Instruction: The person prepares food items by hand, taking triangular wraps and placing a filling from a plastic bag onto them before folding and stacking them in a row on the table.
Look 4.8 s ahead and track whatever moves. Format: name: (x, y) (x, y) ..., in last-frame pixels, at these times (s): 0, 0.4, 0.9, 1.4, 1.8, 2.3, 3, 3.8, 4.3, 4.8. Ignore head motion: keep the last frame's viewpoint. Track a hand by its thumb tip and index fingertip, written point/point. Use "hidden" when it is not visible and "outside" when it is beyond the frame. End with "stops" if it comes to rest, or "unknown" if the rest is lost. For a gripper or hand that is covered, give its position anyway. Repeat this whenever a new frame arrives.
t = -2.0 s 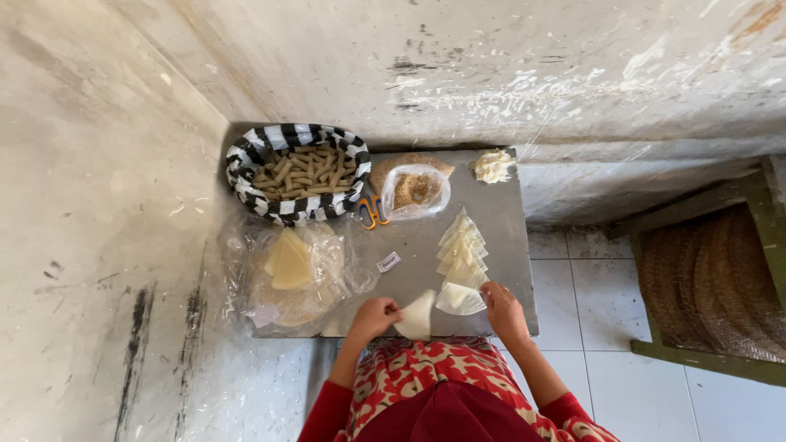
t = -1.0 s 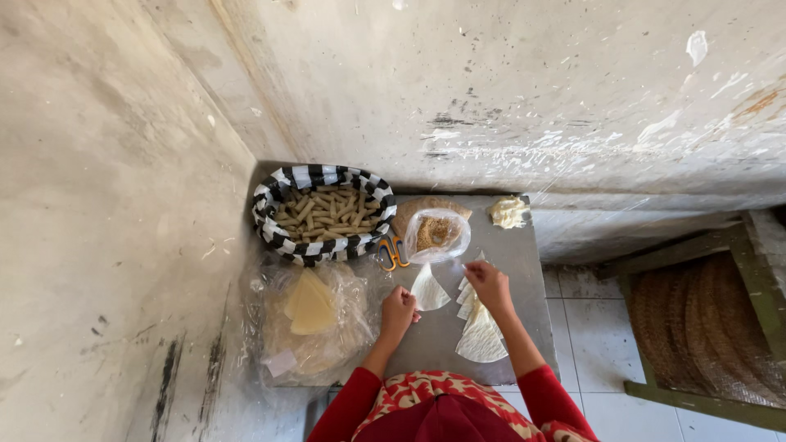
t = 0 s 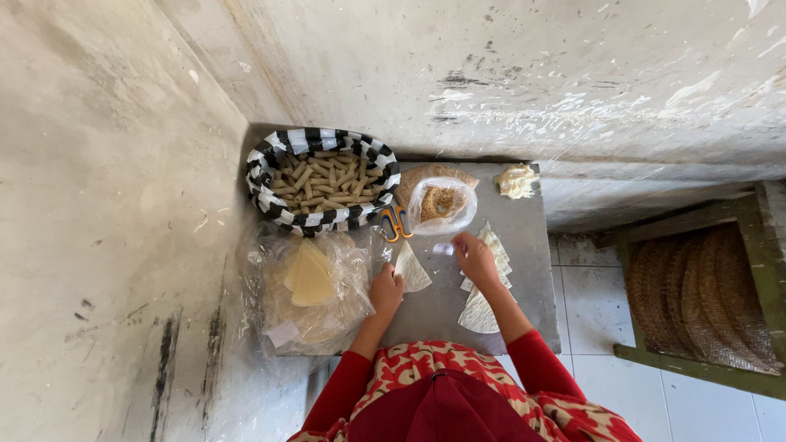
small white plastic scoop: (445, 249) (448, 302) (443, 307) (446, 309) (448, 311) (450, 314) (460, 212) (452, 203) (444, 198) (448, 217)
left hand: (400, 274)/(394, 271) (398, 276)/(394, 275) (398, 277)/(395, 277) (400, 275)/(396, 276) (398, 276)/(394, 276) (401, 278)/(397, 279) (431, 264)/(428, 262) (423, 266)/(419, 269) stops
right hand: (456, 250)/(454, 246) (447, 282)/(447, 277) (449, 293)/(438, 268) (441, 306)/(429, 282) (437, 313)/(429, 295) (448, 308)/(446, 304) (466, 211)/(465, 204) (456, 200)/(456, 195) (452, 198)/(451, 193) (460, 218)/(457, 214)

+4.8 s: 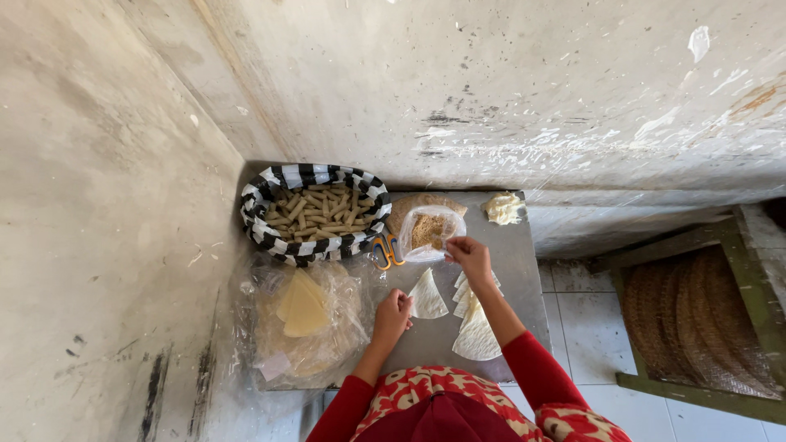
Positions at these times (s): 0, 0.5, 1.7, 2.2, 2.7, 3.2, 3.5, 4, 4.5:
small white plastic scoop: (440, 246) (424, 305) (452, 272) stops
triangular pastry wrapper: (427, 297) (427, 297) (419, 301) (418, 301) (417, 297) (420, 295) (422, 294) (418, 314) (411, 299)
left hand: (412, 298)/(408, 301) (407, 305)/(404, 300) (412, 328)/(406, 308) (412, 312)/(409, 308) (414, 308)/(406, 298) (413, 305)/(410, 300) (415, 303)/(412, 300) (416, 323)/(407, 317) (398, 313)/(391, 299)
right hand: (451, 246)/(448, 242) (437, 304)/(431, 297) (426, 309)/(424, 304) (418, 326)/(418, 313) (419, 306)/(423, 297) (426, 306)/(425, 302) (425, 305)/(426, 299) (424, 320)/(428, 314) (425, 301)/(418, 275)

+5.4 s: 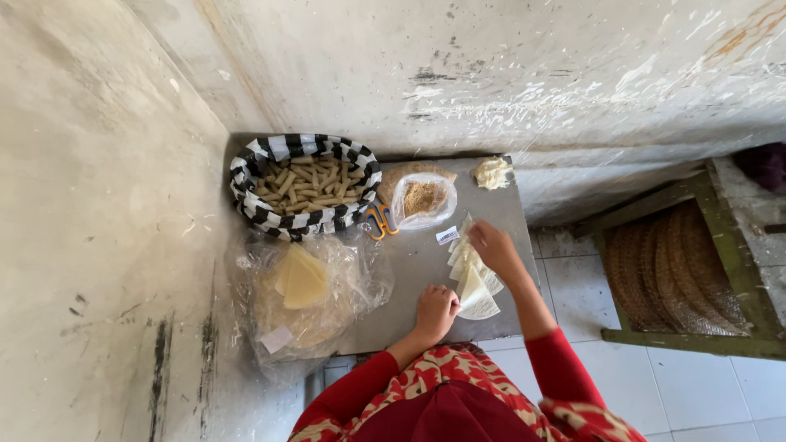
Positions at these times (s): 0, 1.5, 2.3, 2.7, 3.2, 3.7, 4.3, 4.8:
small white plastic scoop: (447, 235) (428, 199) (423, 253) (435, 248) (456, 223) stops
triangular pastry wrapper: (475, 296) (419, 262) (419, 262) (419, 262) (416, 258) (413, 253) stops
left hand: (460, 305)/(454, 302) (410, 273)/(411, 261) (407, 274)/(395, 254) (404, 274)/(395, 255) (411, 284)/(408, 269) (408, 262)/(406, 259) stops
right hand: (469, 234)/(473, 229) (429, 194)/(430, 192) (432, 250)/(430, 248) (440, 243)/(438, 234) (428, 266)/(434, 258) (417, 263)/(422, 253) (421, 260)/(425, 254) (421, 257)/(420, 252)

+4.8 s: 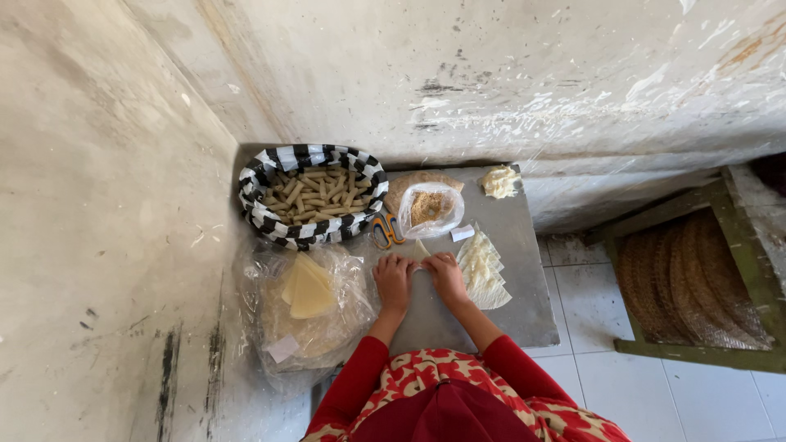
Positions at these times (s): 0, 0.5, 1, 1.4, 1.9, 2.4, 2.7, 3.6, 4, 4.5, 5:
small white plastic scoop: (462, 232) (462, 232) (462, 232) (462, 232) (462, 232) (462, 232) (460, 233) (433, 204) (431, 210) (428, 205) (438, 236)
triangular pastry wrapper: (418, 257) (422, 278) (417, 261) (422, 258) (352, 180) hidden hidden hidden hidden hidden hidden
triangular pastry wrapper: (489, 290) (489, 290) (489, 290) (480, 289) (500, 255) (428, 273) stops
left hand: (416, 266)/(413, 264) (414, 285)/(406, 273) (413, 276)/(404, 259) (418, 260)/(415, 258) (352, 192)/(354, 192) (329, 183)/(305, 170) (435, 283)/(433, 273) (414, 286)/(405, 274) stops
right hand: (426, 265)/(425, 261) (438, 298)/(429, 284) (438, 268)/(424, 242) (483, 309)/(483, 302) (511, 252)/(507, 252) (440, 264)/(440, 255) (460, 235)/(466, 231) (441, 200)/(438, 197) (435, 209)/(433, 204) (434, 202)/(433, 199) (448, 235)/(446, 231)

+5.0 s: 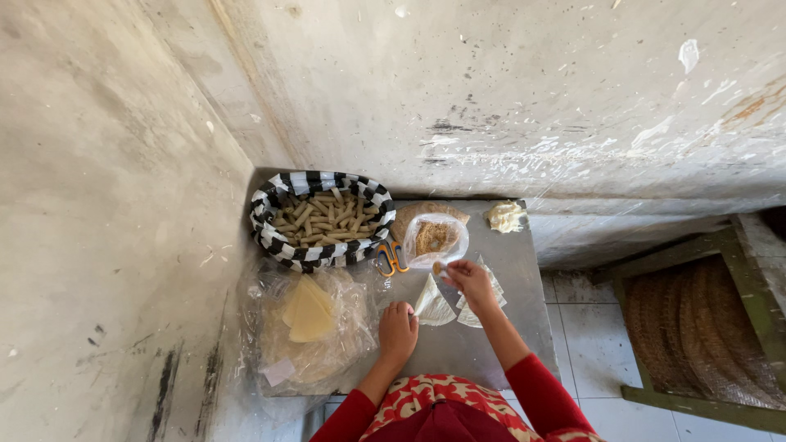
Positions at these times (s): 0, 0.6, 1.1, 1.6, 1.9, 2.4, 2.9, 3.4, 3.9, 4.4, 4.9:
small white plastic scoop: (442, 270) (427, 315) (450, 291) (454, 277) stops
left hand: (417, 318)/(410, 311) (416, 317)/(407, 304) (413, 325)/(408, 310) (420, 332)/(411, 309) (424, 341)/(419, 318) (423, 319)/(420, 318) (424, 327)/(422, 320) (418, 318)/(414, 314) (422, 323)/(417, 321) (418, 319)/(414, 305) (425, 330)/(422, 323)
right hand: (452, 270)/(450, 266) (444, 321)/(432, 311) (460, 285)/(456, 280) (440, 325)/(449, 314) (437, 321)/(442, 313) (431, 332)/(431, 319) (439, 328)/(431, 318) (430, 318)/(432, 312) (432, 321)/(433, 319) (442, 341)/(431, 325) (433, 332)/(430, 324)

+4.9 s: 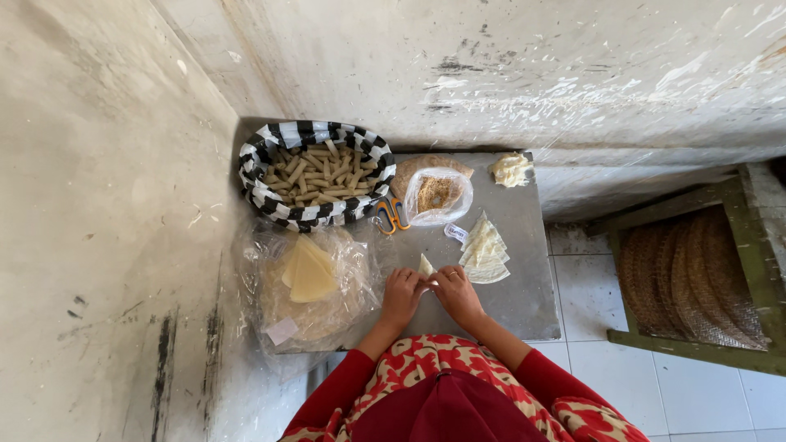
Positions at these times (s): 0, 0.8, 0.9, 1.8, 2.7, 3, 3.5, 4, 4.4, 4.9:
small white plastic scoop: (456, 232) (456, 232) (456, 232) (456, 232) (456, 232) (450, 233) (462, 218) (485, 227) (485, 247) (490, 272)
triangular pastry wrapper: (486, 265) (486, 265) (486, 265) (486, 265) (486, 265) (477, 270) (465, 269) (463, 274) (460, 272) (450, 254)
triangular pastry wrapper: hidden hidden hidden hidden hidden hidden (479, 255) (480, 258) (475, 258) (470, 282)
left hand: (426, 285)/(423, 279) (428, 281)/(424, 278) (427, 285)/(422, 280) (412, 275)/(410, 265) (467, 276)/(453, 268) (466, 274)/(462, 271) (447, 275)/(447, 265) (446, 280)/(452, 264) (442, 278)/(453, 265) (430, 255)/(441, 241)
right hand: (434, 287)/(431, 279) (437, 288)/(434, 279) (436, 283)/(433, 278) (434, 264)/(420, 233) (461, 207)/(464, 204) (450, 232)/(453, 227) (466, 212)/(469, 207) (489, 224)/(491, 223) (491, 245)/(493, 244) (496, 267)/(498, 266)

